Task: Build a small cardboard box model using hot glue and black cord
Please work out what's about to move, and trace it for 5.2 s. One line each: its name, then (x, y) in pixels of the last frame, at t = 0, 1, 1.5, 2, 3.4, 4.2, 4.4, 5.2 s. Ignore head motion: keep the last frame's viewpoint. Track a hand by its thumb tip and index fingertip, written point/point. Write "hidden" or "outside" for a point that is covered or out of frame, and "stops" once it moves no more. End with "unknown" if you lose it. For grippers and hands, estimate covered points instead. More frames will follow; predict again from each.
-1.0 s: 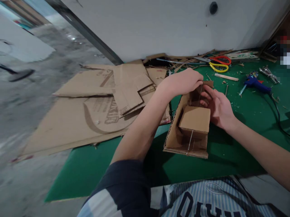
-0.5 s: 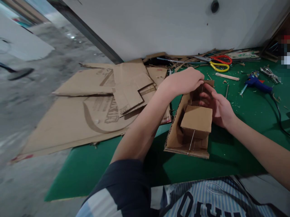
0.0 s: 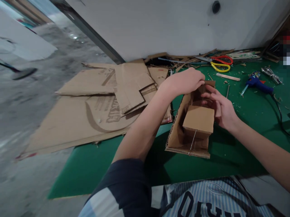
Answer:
left hand: (201, 81)/(199, 88) (201, 81)/(199, 88) (202, 81)/(198, 88) (204, 83)/(200, 88) (201, 85)/(205, 90) (199, 84)/(201, 89) (200, 88)/(204, 90) (199, 86)/(199, 90)
right hand: (209, 93)/(206, 86) (210, 92)/(205, 85) (211, 94)/(212, 87) (212, 86)/(210, 82) (213, 88)/(210, 89) stops

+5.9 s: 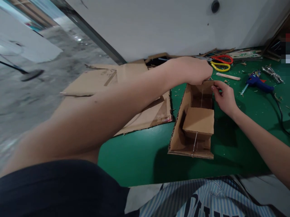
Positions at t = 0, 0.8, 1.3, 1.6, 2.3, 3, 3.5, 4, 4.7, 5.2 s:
small cardboard box model: (195, 120) (195, 120) (195, 120) (196, 120) (196, 120) (194, 120) (190, 121) (192, 82) (203, 79) (209, 80)
left hand: (195, 80)/(196, 86) (202, 84)/(203, 89) (202, 87)/(205, 88) (201, 86)/(209, 82) (200, 85)/(200, 87) (199, 85)/(199, 88) (193, 89)/(194, 87) (173, 37)/(194, 32) (198, 63)/(196, 29) (183, 62)/(211, 41)
right hand: (211, 86)/(208, 88) (212, 87)/(208, 87) (211, 86)/(207, 87) (210, 87)/(206, 87) (211, 87)/(206, 87) (211, 87)/(208, 87) (207, 95)/(204, 93) (221, 51)/(216, 38) (221, 57)/(218, 43) (243, 29)/(225, 23)

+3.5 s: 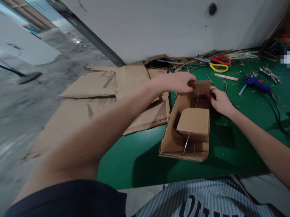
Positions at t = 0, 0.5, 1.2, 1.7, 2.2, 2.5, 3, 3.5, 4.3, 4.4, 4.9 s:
small cardboard box model: (189, 122) (190, 83) (201, 81) (206, 81) (206, 81) (205, 82) (197, 84) (188, 85) (193, 90) stops
left hand: (191, 90)/(192, 88) (170, 40)/(191, 35) (195, 65)/(194, 32) (180, 65)/(208, 43) (184, 67)/(208, 44) (180, 66)/(207, 43) (147, 32)/(189, 41) (154, 41)/(171, 41) (192, 41)/outside (195, 41)/(196, 28) (193, 59)/(188, 39)
right hand: (206, 95)/(203, 94) (218, 53)/(213, 40) (218, 58)/(215, 45) (238, 31)/(221, 26) (216, 26)/(223, 42) (217, 38)/(216, 31) (215, 36)/(217, 36) (197, 44)/(197, 37) (189, 42)/(190, 39) (188, 42)/(190, 41) (195, 36)/(194, 42)

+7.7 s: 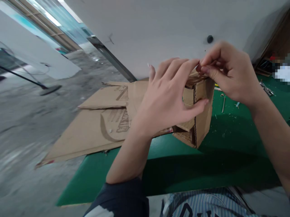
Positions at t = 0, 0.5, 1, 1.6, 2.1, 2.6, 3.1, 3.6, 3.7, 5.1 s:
small cardboard box model: (198, 111) (195, 107) (196, 108) (194, 108) (196, 108) (190, 102) (194, 83) (187, 84) (187, 84) (197, 91)
blue hot glue gun: (251, 95) (251, 95) (251, 95) (251, 95) (251, 95) (251, 95) (250, 95) (249, 94) (249, 94) (237, 64)
left hand: (207, 99)/(204, 67) (185, 77)/(196, 75) (195, 80)/(201, 77) (193, 77)/(199, 62) (201, 78)/(200, 65) (188, 61)/(186, 63) (191, 72)/(190, 61) (169, 84)/(176, 67) (168, 81)/(174, 69) (184, 66)/(186, 64)
right hand: (198, 70)/(203, 70) (202, 60)/(206, 64) (214, 66)/(211, 67) (210, 66)/(205, 69) (209, 65)/(202, 68) (206, 61)/(205, 56) (229, 92)/(224, 83) (252, 103)/(256, 98) (251, 103)/(258, 96) (221, 71)/(220, 66)

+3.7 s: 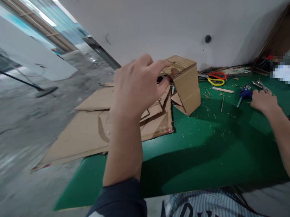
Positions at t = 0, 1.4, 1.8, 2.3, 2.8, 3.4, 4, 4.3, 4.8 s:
small cardboard box model: (185, 84) (195, 91) (196, 90) (197, 91) (197, 90) (197, 92) (200, 96) (200, 94) (207, 86)
blue hot glue gun: (247, 93) (235, 63) (228, 58) (222, 65) (220, 68) (225, 68) (233, 56) (243, 51) (285, 17)
left hand: (166, 81)/(171, 69) (182, 66)/(183, 64) (187, 67)/(183, 65) (184, 67)/(181, 67) (185, 68)/(180, 68) (179, 70)/(178, 67) (179, 88)/(180, 74) (178, 105)/(173, 91) (203, 103)/(199, 108)
right hand: (250, 102)/(256, 96) (219, 70)/(218, 66) (207, 69)/(201, 64) (209, 72)/(210, 69) (198, 84)/(210, 69) (210, 77)/(216, 71) (217, 64)/(221, 67) (223, 58)/(226, 62) (265, 29)/(250, 47)

